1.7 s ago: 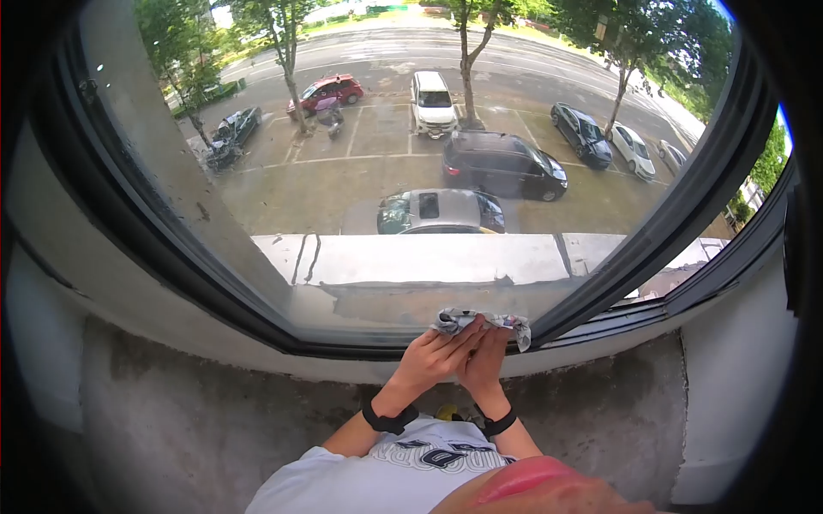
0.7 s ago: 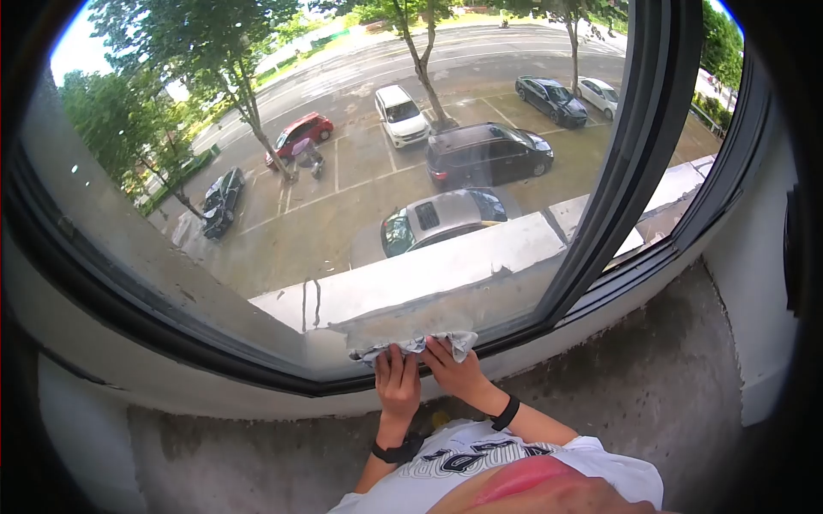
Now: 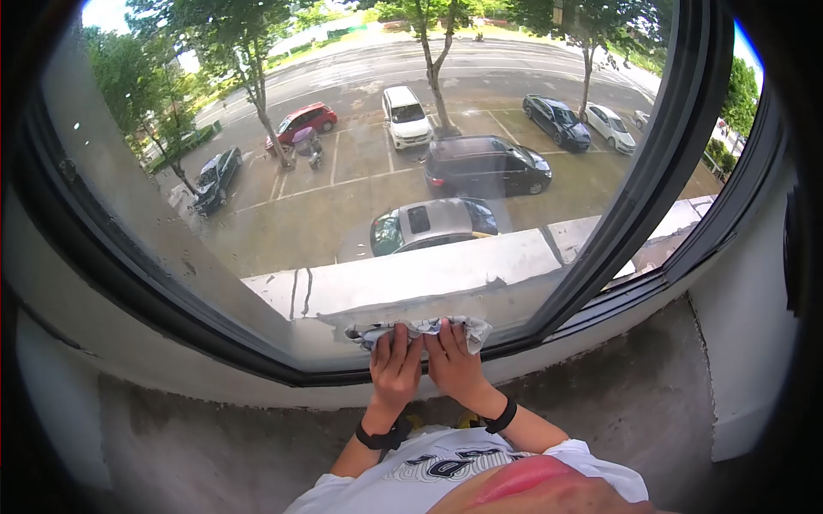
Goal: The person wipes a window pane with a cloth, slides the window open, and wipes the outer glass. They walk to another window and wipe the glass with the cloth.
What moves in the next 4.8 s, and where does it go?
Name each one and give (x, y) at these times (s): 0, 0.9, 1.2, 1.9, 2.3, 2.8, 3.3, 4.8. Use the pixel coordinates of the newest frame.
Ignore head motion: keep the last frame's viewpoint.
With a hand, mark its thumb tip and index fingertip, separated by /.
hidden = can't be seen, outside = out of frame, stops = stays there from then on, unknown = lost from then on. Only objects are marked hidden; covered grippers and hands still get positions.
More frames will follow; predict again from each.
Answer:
grey patterned cloth: (419, 332) (437, 341) (357, 231) (535, 171) (474, 337) (465, 329) (387, 259) (486, 339)
left hand: (412, 350)/(414, 337) (427, 363)/(436, 351) (362, 280)/(356, 237) (536, 245)/(560, 196) (460, 370)/(474, 348) (456, 356)/(466, 337) (387, 304)/(386, 269) (467, 365)/(482, 350)
right hand: (434, 352)/(423, 334) (429, 367)/(441, 346) (386, 297)/(373, 244) (536, 265)/(563, 205) (457, 361)/(470, 337) (457, 356)/(467, 331) (407, 324)/(401, 278) (475, 356)/(483, 341)

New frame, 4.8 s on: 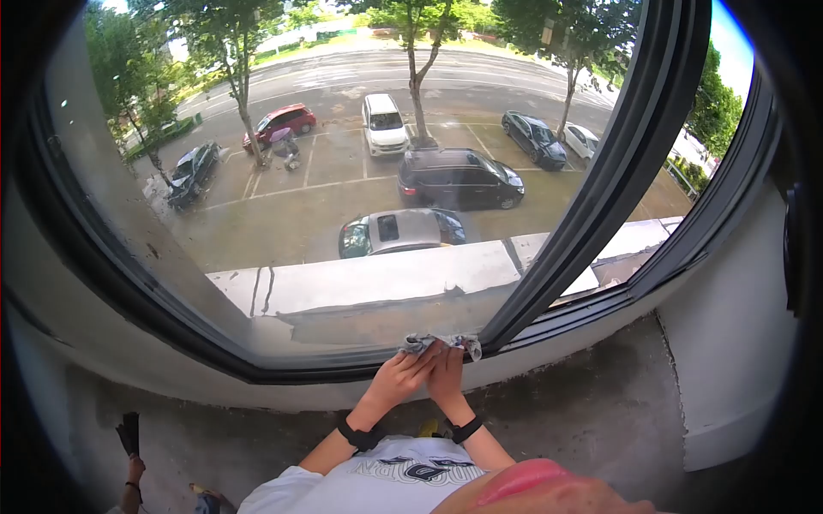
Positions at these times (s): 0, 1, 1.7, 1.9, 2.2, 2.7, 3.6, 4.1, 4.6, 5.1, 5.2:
grey patterned cloth: (440, 344) (267, 330) (435, 330) (476, 325) (459, 332) (309, 345) (487, 319) (348, 344) (325, 348) (440, 313) (444, 327)
left hand: (419, 369)/(435, 355) (275, 341)/(262, 328) (424, 354)/(434, 337) (458, 349)/(469, 331) (441, 360)/(454, 343) (309, 365)/(308, 352) (467, 350)/(480, 334) (349, 358)/(342, 342) (332, 355)/(313, 339) (426, 334)/(431, 319) (426, 350)/(440, 338)
right hand: (429, 362)/(438, 347) (301, 370)/(281, 343) (426, 361)/(439, 337) (459, 361)/(474, 332) (440, 371)/(457, 341) (334, 375)/(321, 354) (451, 348)/(497, 325) (358, 369)/(352, 349) (341, 371)/(324, 348) (427, 342)/(442, 319) (419, 355)/(441, 333)

